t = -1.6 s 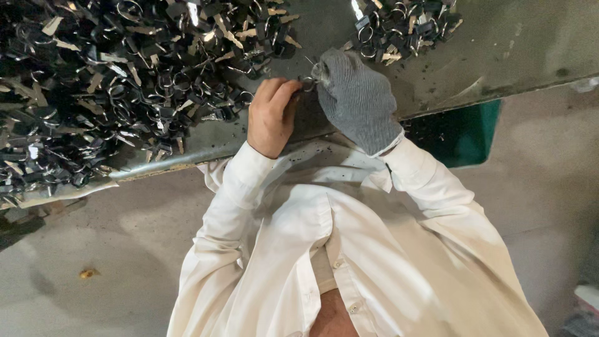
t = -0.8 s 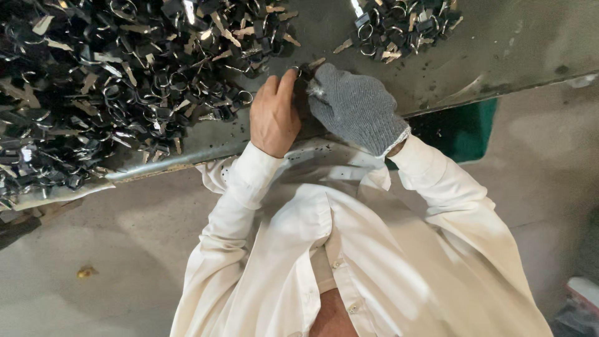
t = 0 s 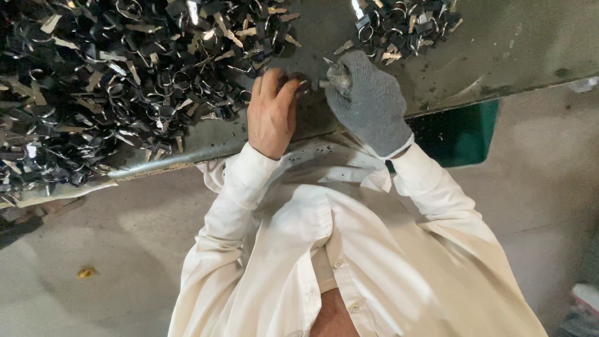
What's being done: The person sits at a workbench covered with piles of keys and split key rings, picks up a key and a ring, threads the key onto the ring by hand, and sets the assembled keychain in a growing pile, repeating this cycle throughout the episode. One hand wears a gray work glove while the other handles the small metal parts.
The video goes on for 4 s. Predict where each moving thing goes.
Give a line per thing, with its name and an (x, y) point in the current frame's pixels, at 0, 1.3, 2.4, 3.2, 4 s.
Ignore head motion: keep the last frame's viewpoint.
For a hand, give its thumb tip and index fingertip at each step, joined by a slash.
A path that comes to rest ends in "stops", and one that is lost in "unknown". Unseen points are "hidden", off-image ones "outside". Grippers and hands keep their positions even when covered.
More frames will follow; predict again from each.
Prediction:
cloth-wrapped trimming blade: (338, 77) (309, 97) (317, 100) (350, 53) (326, 74)
black-headed keys on ring: hidden hidden hidden (277, 70) (307, 81)
left hand: (290, 99)/(294, 83) (290, 99)/(285, 93) (296, 104)/(293, 80) (276, 102)/(285, 70) (298, 96)/(302, 78)
right hand: (328, 90)/(343, 70) (303, 107)/(319, 94) (307, 113)/(317, 89) (344, 69)/(357, 47) (324, 86)/(333, 57)

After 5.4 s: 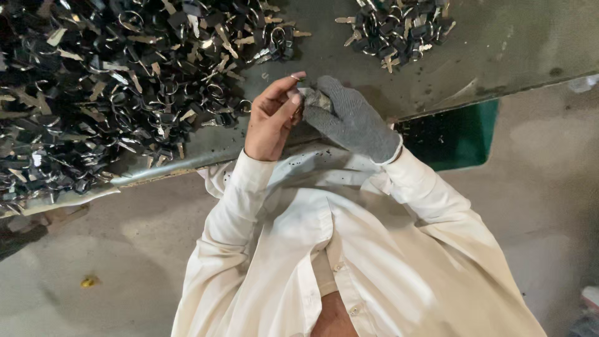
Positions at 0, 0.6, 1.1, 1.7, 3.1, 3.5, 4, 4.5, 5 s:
cloth-wrapped trimming blade: (315, 98) (337, 88) (323, 95) (316, 100) (308, 96) (316, 97) (317, 100) (323, 90) (346, 60)
black-headed keys on ring: (298, 92) (311, 91) (303, 81) (307, 84) (303, 82) (301, 77) (302, 90) (304, 89) (306, 61)
left hand: (298, 99)/(300, 73) (308, 109)/(302, 74) (297, 99)/(292, 86) (295, 109)/(299, 96) (287, 113)/(293, 97) (288, 110)/(295, 80) (298, 105)/(297, 82) (307, 103)/(305, 75) (273, 98)/(276, 70)
right hand: (309, 110)/(314, 94) (331, 113)/(339, 69) (315, 107)/(332, 90) (319, 110)/(327, 95) (311, 106)/(320, 88) (311, 108)/(325, 88) (305, 110)/(316, 98) (312, 100)/(323, 88) (335, 72)/(346, 48)

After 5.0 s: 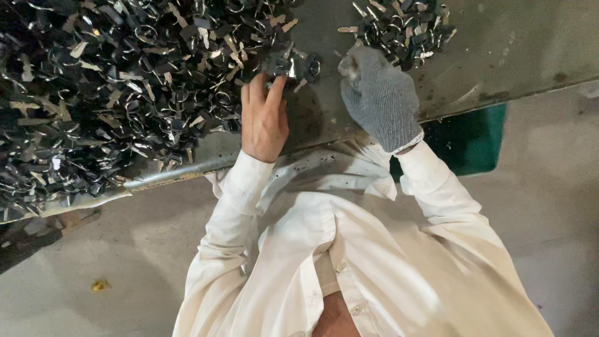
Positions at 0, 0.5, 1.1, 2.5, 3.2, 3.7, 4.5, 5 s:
cloth-wrapped trimming blade: (349, 67) (345, 76) (319, 100) (318, 99) (318, 107) (317, 114) (321, 101) (307, 103)
black-headed keys on ring: (279, 68) (292, 83) (306, 87) (297, 87) (303, 95) (304, 101) (306, 90) (302, 92)
left hand: (279, 105)/(282, 78) (292, 109)/(293, 98) (292, 112)/(295, 96) (292, 112)/(292, 90) (297, 110)/(289, 85) (299, 116)/(301, 92) (299, 107)/(294, 96) (288, 121)/(294, 100)
right hand: (338, 80)/(349, 56) (332, 95)/(344, 51) (314, 109)/(329, 96) (312, 105)/(326, 92) (311, 119)/(321, 94) (309, 129)/(316, 109) (317, 114)/(328, 95) (314, 110)/(319, 84)

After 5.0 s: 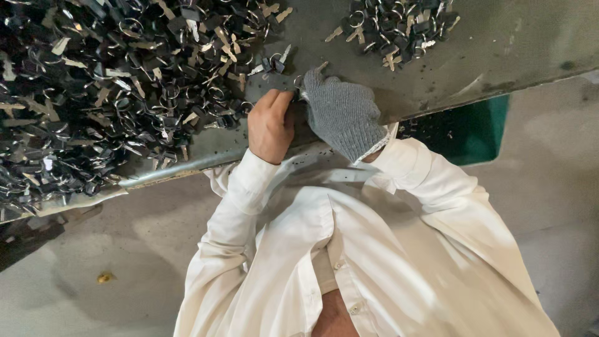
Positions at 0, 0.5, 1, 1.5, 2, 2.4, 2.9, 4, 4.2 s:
cloth-wrapped trimming blade: (304, 95) (303, 100) (315, 104) (323, 86) (318, 71) (327, 92) (326, 84) (303, 91) (309, 88)
black-headed keys on ring: (272, 64) (272, 64) (272, 64) (274, 61) (279, 87) (300, 98) (301, 77) (290, 75) (292, 71)
left hand: (285, 114)/(291, 93) (286, 106)/(289, 86) (296, 108)/(293, 87) (268, 83)/(261, 56) (282, 93)/(283, 82) (300, 99)/(301, 88) (292, 94)/(288, 87) (286, 97)/(283, 89) (286, 97)/(284, 89)
right hand: (312, 103)/(317, 75) (305, 110)/(314, 88) (305, 113)/(317, 98) (316, 88)/(323, 68) (317, 77)/(324, 60) (314, 106)/(323, 75) (322, 86)/(330, 70) (306, 96)/(315, 78) (308, 94)/(317, 73)

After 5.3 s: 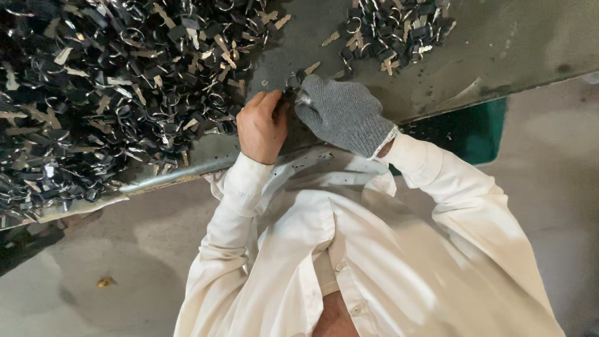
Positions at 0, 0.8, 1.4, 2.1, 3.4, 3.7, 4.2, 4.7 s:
cloth-wrapped trimming blade: (303, 98) (304, 99) (303, 100) (299, 104) (331, 74) (324, 85) (323, 92) (321, 82)
black-headed keys on ring: (294, 83) (295, 87) (296, 84) (294, 78) (309, 85) hidden hidden hidden
black-headed keys on ring: hidden hidden hidden hidden hidden (245, 92) (269, 86) (299, 84)
left hand: (283, 105)/(280, 92) (283, 113)/(284, 94) (283, 115)/(287, 99) (285, 109)/(288, 84) (279, 120)/(276, 104) (245, 116)/(248, 88) (273, 91)/(266, 79) (291, 99)/(288, 85)
right hand: (305, 105)/(314, 89) (304, 107)/(314, 94) (305, 106)/(314, 94) (303, 108)/(309, 90) (325, 76)/(334, 60) (319, 91)/(327, 73) (311, 103)/(319, 80) (318, 90)/(325, 66)

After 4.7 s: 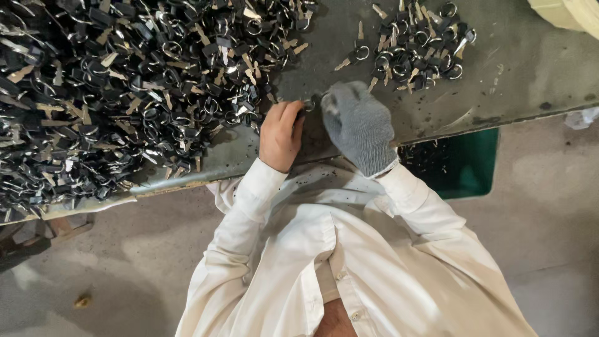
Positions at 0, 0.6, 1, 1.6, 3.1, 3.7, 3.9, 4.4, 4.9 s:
cloth-wrapped trimming blade: (329, 104) (314, 110) (317, 112) hidden (332, 105) (329, 109) (328, 113) (318, 108) (334, 107)
black-headed keys on ring: (309, 105) (310, 103) (306, 99) (306, 101) (318, 95) (318, 89) (318, 95) (315, 92) (321, 103)
left hand: (300, 118)/(299, 105) (300, 125)/(301, 112) (297, 116)/(293, 107) (293, 123)/(297, 110) (313, 118)/(312, 98) (316, 117)/(317, 104) (313, 121)/(316, 103) (309, 123)/(311, 99) (326, 110)/(325, 88)
right hand: (326, 110)/(335, 90) (314, 113)/(321, 103) (312, 120)/(323, 102) (313, 119)/(319, 107) (327, 116)/(338, 102) (327, 120)/(336, 103) (327, 122)/(336, 106) (319, 118)/(322, 102) (327, 116)/(332, 105)

